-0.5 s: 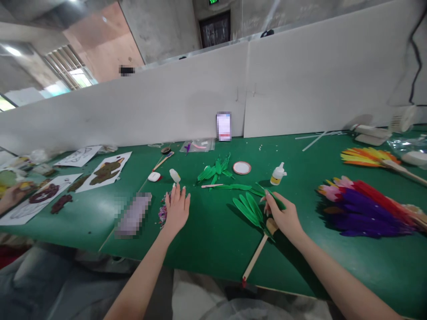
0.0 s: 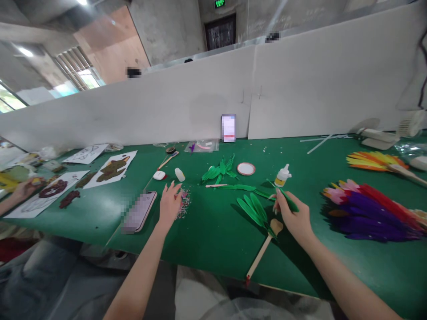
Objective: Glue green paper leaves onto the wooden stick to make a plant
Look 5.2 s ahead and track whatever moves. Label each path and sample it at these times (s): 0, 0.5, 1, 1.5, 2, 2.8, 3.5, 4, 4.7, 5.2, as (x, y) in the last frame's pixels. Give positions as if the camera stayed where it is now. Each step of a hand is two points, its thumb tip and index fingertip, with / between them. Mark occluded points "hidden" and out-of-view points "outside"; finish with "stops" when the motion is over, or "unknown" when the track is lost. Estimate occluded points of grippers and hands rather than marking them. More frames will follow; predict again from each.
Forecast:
wooden stick with green leaves attached: (268, 235) (267, 235) (237, 225) stops
green leaf: (287, 198) (257, 267) (230, 246) (245, 208) (240, 189) (228, 194) (230, 199) stops
left hand: (181, 190)/(182, 186) (178, 195)/(181, 187) (179, 206)/(182, 195) (212, 200)/(216, 194) (236, 188)/(234, 193) (226, 186)/(224, 189) (231, 189)/(227, 193) (229, 192)/(223, 192) (224, 187)/(223, 193) (227, 189)/(223, 194)
right hand: (277, 194)/(275, 205) (252, 262)/(244, 257) (225, 242)/(225, 252) (230, 209)/(236, 218) (233, 193)/(247, 200) (237, 190)/(244, 198) (233, 206)/(241, 203) (231, 210)/(241, 205) stops

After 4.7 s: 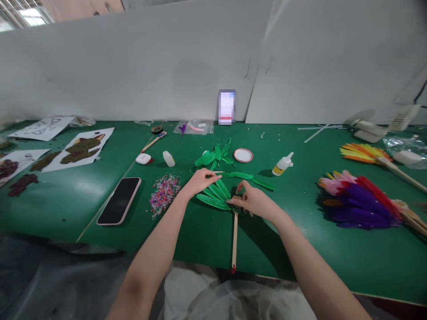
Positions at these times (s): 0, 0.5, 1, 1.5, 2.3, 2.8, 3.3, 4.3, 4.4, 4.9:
left hand: (221, 175)/(218, 181) (223, 178)/(218, 183) (223, 178)/(217, 182) (219, 176)/(214, 181) (220, 176)/(215, 184) (201, 158)/(202, 172) (185, 155)/(185, 162) (137, 167)/(171, 163) (136, 170)/(169, 164) (83, 170)/(84, 152)
right hand: (228, 201)/(239, 195) (227, 201)/(239, 195) (227, 204)/(238, 195) (227, 204)/(238, 195) (226, 203)/(237, 194) (226, 203)/(238, 194) (227, 204)/(238, 195) (179, 182)/(181, 174) (169, 177)/(171, 178) (171, 187)/(170, 186)

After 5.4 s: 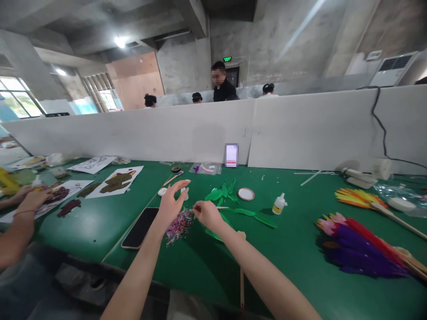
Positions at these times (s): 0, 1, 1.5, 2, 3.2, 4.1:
green leaf: (244, 212) (244, 212) (244, 207) (242, 199) (245, 204) (248, 202)
left hand: (188, 191)/(190, 182) (220, 208)/(220, 199) (221, 201)/(219, 201) (219, 191)/(221, 190) (234, 202)/(235, 201) (238, 204)/(236, 214)
right hand: (193, 216)/(189, 205) (248, 206)/(248, 204) (247, 209)/(247, 210) (249, 201)/(247, 207) (240, 207)/(241, 210) (243, 203)/(244, 208)

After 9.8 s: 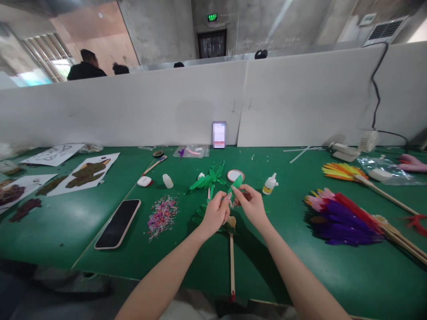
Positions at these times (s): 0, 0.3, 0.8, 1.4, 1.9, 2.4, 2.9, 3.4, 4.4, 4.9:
green leaf: (236, 185) (235, 186) (234, 184) (235, 185) (235, 184) (234, 184) (236, 185) (236, 185) (237, 188) (226, 181)
right hand: (233, 190)/(235, 193) (236, 188)/(237, 191) (236, 188)/(237, 190) (238, 187)/(238, 191) (245, 184)/(243, 188) (236, 187)/(235, 191) (236, 187)/(236, 193) (238, 187)/(237, 194) (238, 189)/(239, 192) (251, 182)/(250, 186)

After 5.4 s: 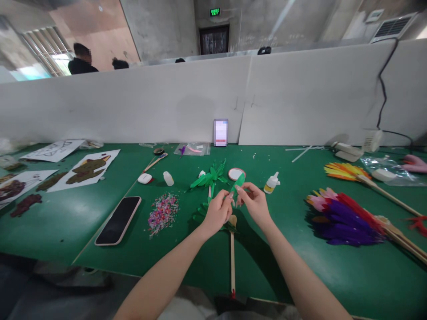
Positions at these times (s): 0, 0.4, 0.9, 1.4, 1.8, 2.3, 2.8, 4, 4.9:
right hand: (237, 187)/(240, 191) (238, 187)/(241, 191) (240, 186)/(240, 191) (240, 187)/(239, 191) (239, 187)/(239, 191) (252, 180)/(249, 186) (238, 188)/(240, 193) (241, 188)/(240, 192) (255, 182)/(252, 186)

